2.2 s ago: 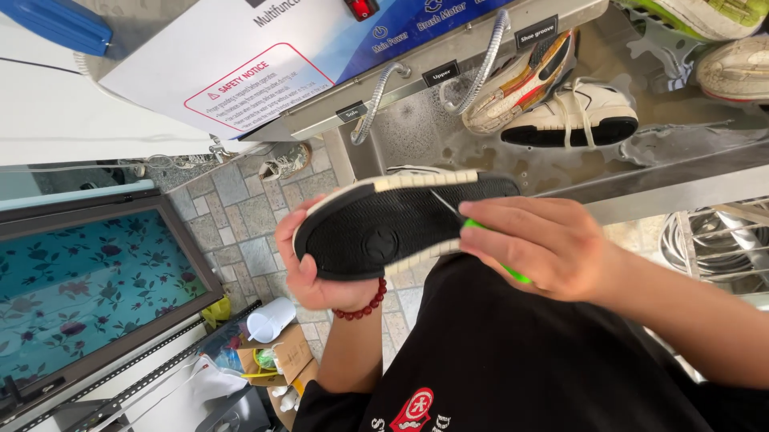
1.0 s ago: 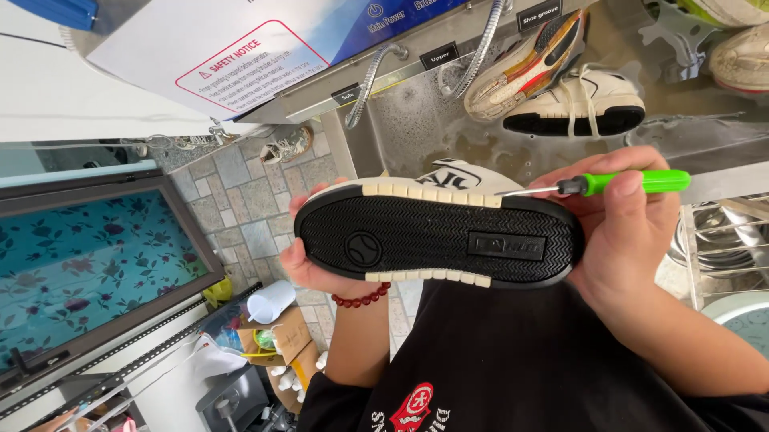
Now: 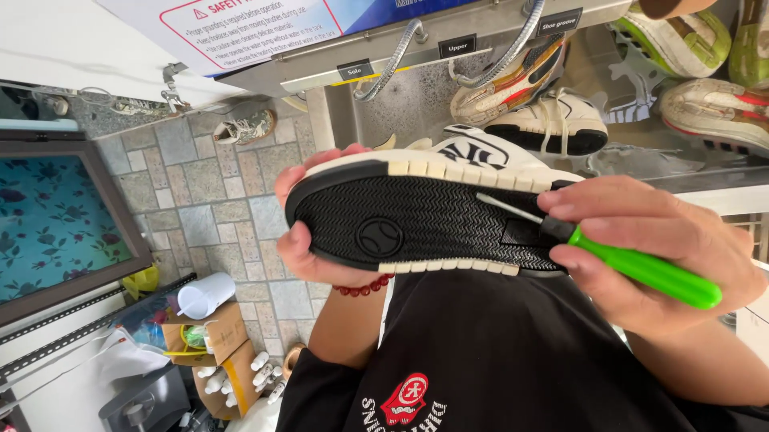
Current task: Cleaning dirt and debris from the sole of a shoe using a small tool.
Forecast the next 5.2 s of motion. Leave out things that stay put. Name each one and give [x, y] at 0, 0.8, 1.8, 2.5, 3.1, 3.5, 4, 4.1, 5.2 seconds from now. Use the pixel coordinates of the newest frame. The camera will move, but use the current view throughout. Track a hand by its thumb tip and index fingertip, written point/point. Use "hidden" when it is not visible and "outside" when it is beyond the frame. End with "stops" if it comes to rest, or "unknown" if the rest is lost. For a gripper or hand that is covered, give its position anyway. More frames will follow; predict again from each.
white sneaker with black sole: [439, 214] [420, 194] [411, 209] [413, 206] [411, 209] [413, 210] [414, 210] [414, 210] [427, 215]
green-handled screwdriver: [591, 245] [567, 214] [544, 226] [543, 249] [536, 246] [540, 251] [538, 255] [535, 254] [549, 279]
left hand: [296, 227]/[305, 169] [319, 242]/[305, 184] [300, 263]/[285, 202] [278, 243]/[277, 188] [282, 272]/[277, 213] [287, 275]/[279, 217] [288, 276]/[278, 214] [291, 277]/[279, 215] [274, 243]/[282, 192]
right hand: [558, 238]/[595, 211] [524, 197]/[562, 182] [505, 231]/[527, 203] [508, 241]/[542, 223] [505, 249]/[528, 221] [509, 251]/[530, 219] [507, 251]/[532, 225] [502, 251]/[526, 226] [516, 270]/[550, 255]

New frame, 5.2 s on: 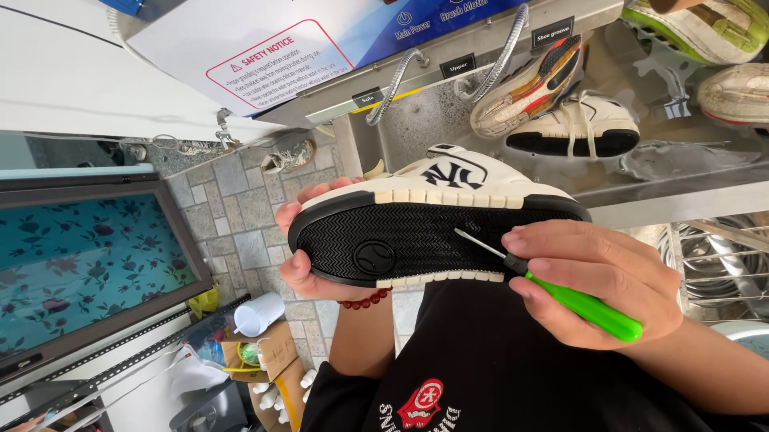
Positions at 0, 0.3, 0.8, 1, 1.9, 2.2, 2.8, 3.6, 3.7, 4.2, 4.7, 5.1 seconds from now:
white sneaker with black sole: [433, 226] [432, 226] [419, 219] [418, 211] [414, 227] [413, 225] [413, 226] [409, 224] [406, 225] [405, 225] [399, 230] [409, 220]
green-handled screwdriver: [543, 280] [535, 283] [499, 251] [487, 230] [518, 263] [516, 260] [537, 265] [531, 252] [516, 254] [504, 255] [493, 256] [470, 257]
left hand: [296, 255]/[300, 210] [297, 258]/[299, 211] [308, 245]/[309, 194] [319, 242]/[317, 192] [297, 272]/[296, 226] [306, 294]/[298, 244] [295, 284]/[289, 235] [279, 265]/[280, 224] [278, 268]/[278, 226] [279, 276]/[278, 231] [286, 281]/[283, 232] [292, 261]/[291, 215]
right hand: [513, 272]/[539, 256] [503, 275]/[528, 256] [485, 252]/[474, 240] [476, 232]/[472, 225] [486, 267]/[506, 241] [488, 254]/[506, 231] [503, 264]/[527, 244] [508, 257]/[517, 224] [494, 263]/[503, 228] [481, 262]/[485, 227] [476, 261]/[471, 234] [456, 261]/[455, 245]

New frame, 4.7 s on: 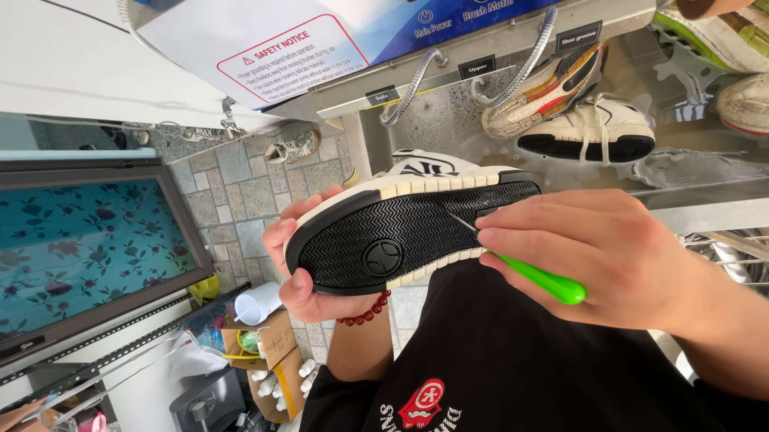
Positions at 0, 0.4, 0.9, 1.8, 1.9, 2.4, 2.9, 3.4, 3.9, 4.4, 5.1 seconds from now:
white sneaker with black sole: [412, 224] [422, 214] [427, 224] [419, 225] [418, 225] [426, 217] [418, 226] [418, 227] [428, 223] [420, 222] [417, 225]
green-handled screwdriver: [513, 256] [486, 256] [542, 262] [517, 270] [511, 274] [530, 259] [534, 281] [533, 277] [519, 270] [535, 261] [536, 254]
left hand: [294, 272]/[293, 221] [300, 252]/[300, 204] [295, 262]/[298, 214] [305, 277]/[307, 229] [302, 273]/[306, 223] [297, 260]/[300, 211] [283, 277]/[281, 231] [287, 284]/[287, 238] [308, 273]/[309, 225] [290, 266]/[292, 214] [299, 290]/[295, 242]
right hand: [493, 260]/[491, 232] [470, 259]/[473, 243] [514, 254]/[534, 234] [500, 275]/[497, 247] [498, 277]/[488, 255] [510, 237]/[521, 232] [497, 276]/[520, 255] [502, 269]/[518, 248] [488, 262]/[502, 249] [503, 256]/[526, 232] [508, 251]/[526, 231]

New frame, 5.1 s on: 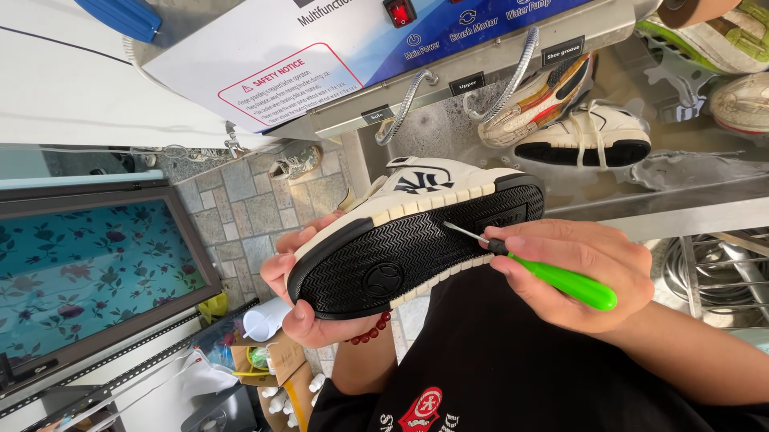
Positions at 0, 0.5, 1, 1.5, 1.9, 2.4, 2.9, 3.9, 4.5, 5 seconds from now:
green-handled screwdriver: [529, 262] [530, 263] [541, 241] [518, 278] [513, 269] [533, 261] [525, 259] [533, 262] [546, 235] [519, 262]
left hand: [300, 303]/[295, 257] [298, 305]/[294, 256] [303, 282]/[296, 233] [293, 294]/[290, 249] [309, 291]/[308, 247] [298, 277]/[300, 231] [299, 295]/[297, 249] [299, 303]/[295, 257] [319, 309]/[315, 265] [303, 291]/[299, 242]
right hand: [502, 259]/[518, 239] [503, 259]/[518, 240] [511, 224]/[522, 214] [488, 273]/[501, 259] [484, 270]/[481, 254] [503, 254]/[523, 237] [494, 262]/[510, 241] [504, 261]/[511, 243] [507, 236]/[521, 217] [490, 260]/[492, 247]

